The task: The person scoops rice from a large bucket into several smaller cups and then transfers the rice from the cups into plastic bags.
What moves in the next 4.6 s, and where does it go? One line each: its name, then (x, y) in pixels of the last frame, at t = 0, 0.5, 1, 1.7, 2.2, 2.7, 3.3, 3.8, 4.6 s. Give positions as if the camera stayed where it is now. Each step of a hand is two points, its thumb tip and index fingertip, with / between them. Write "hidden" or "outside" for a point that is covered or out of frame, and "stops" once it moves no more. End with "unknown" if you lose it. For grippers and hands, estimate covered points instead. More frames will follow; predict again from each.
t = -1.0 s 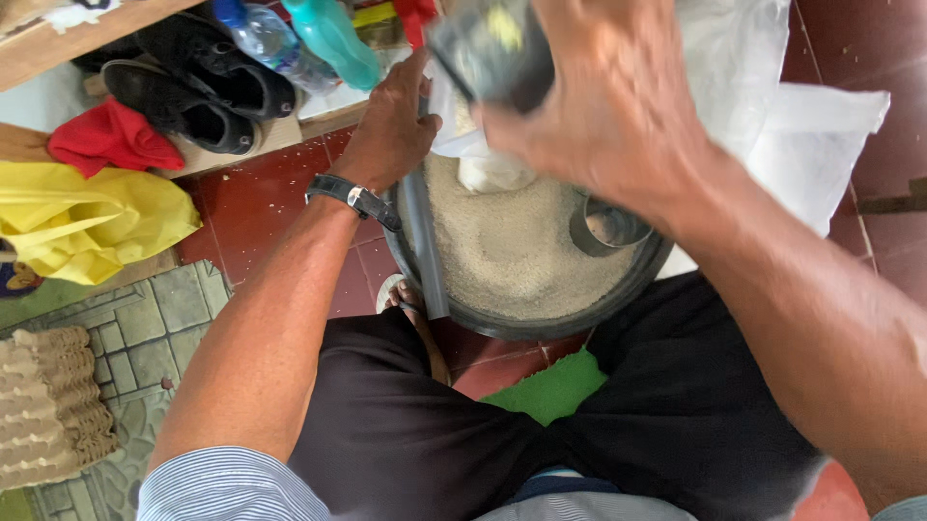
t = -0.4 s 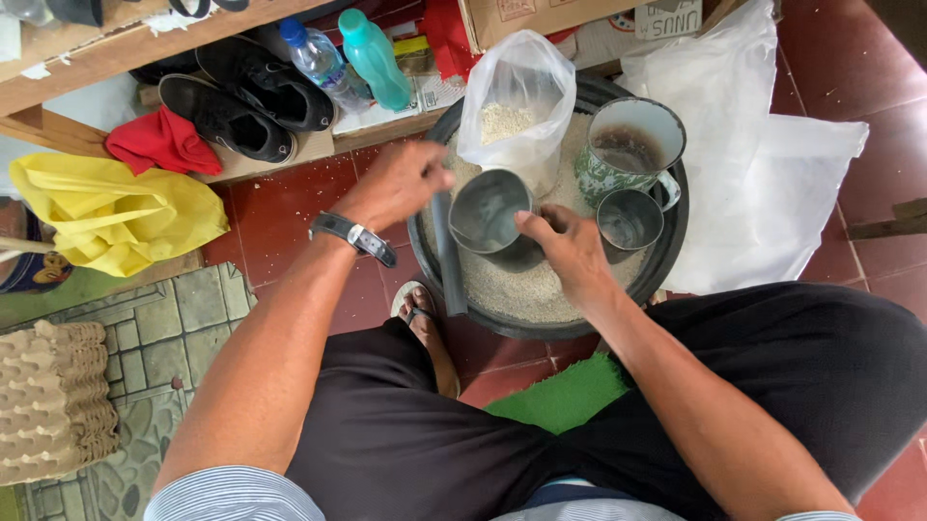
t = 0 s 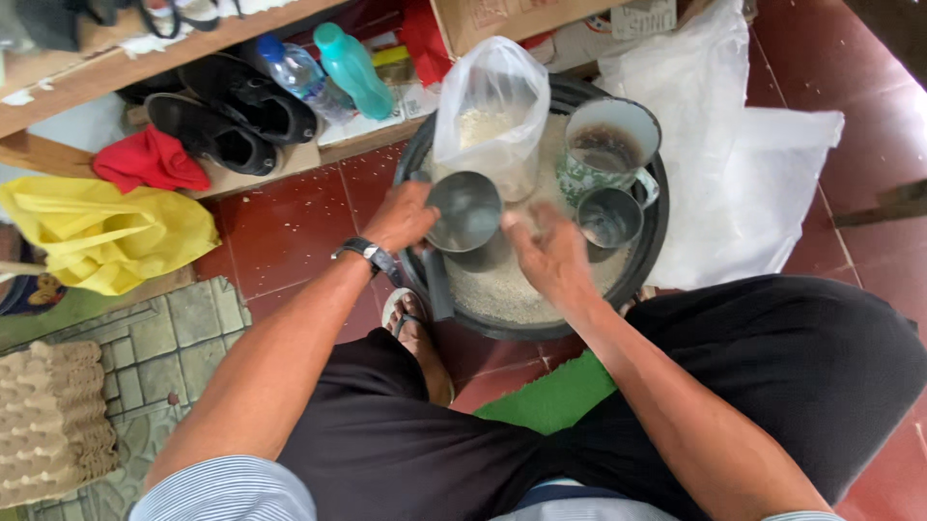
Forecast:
clear plastic bag of rice: (492, 116) (492, 116) (492, 116) (492, 116) (492, 116) (492, 116) (489, 114) (487, 98) (526, 120)
green speckled enamel mug: (608, 148) (608, 147) (608, 146) (608, 147) (611, 145) (610, 147) (628, 132) stops
gray plastic pipe: (435, 272) (435, 272) (435, 272) (429, 251) (417, 234) (426, 233) (426, 233) (426, 233) hidden
left hand: (441, 211)/(441, 215) (431, 206)/(425, 207) (437, 212)/(430, 210) (415, 232)/(408, 233) (410, 229)/(404, 224) (419, 141)/(401, 142) (439, 155)/(439, 139) (425, 134)/(433, 154) (479, 172)/(496, 185)
right hand: (509, 204)/(520, 206) (643, 159)/(648, 175) (634, 162)/(631, 185) (635, 174)/(631, 184) (643, 172)/(637, 177) (637, 176)/(631, 178) (557, 98)/(576, 106) (538, 65)/(539, 62) (583, 33)/(586, 61)

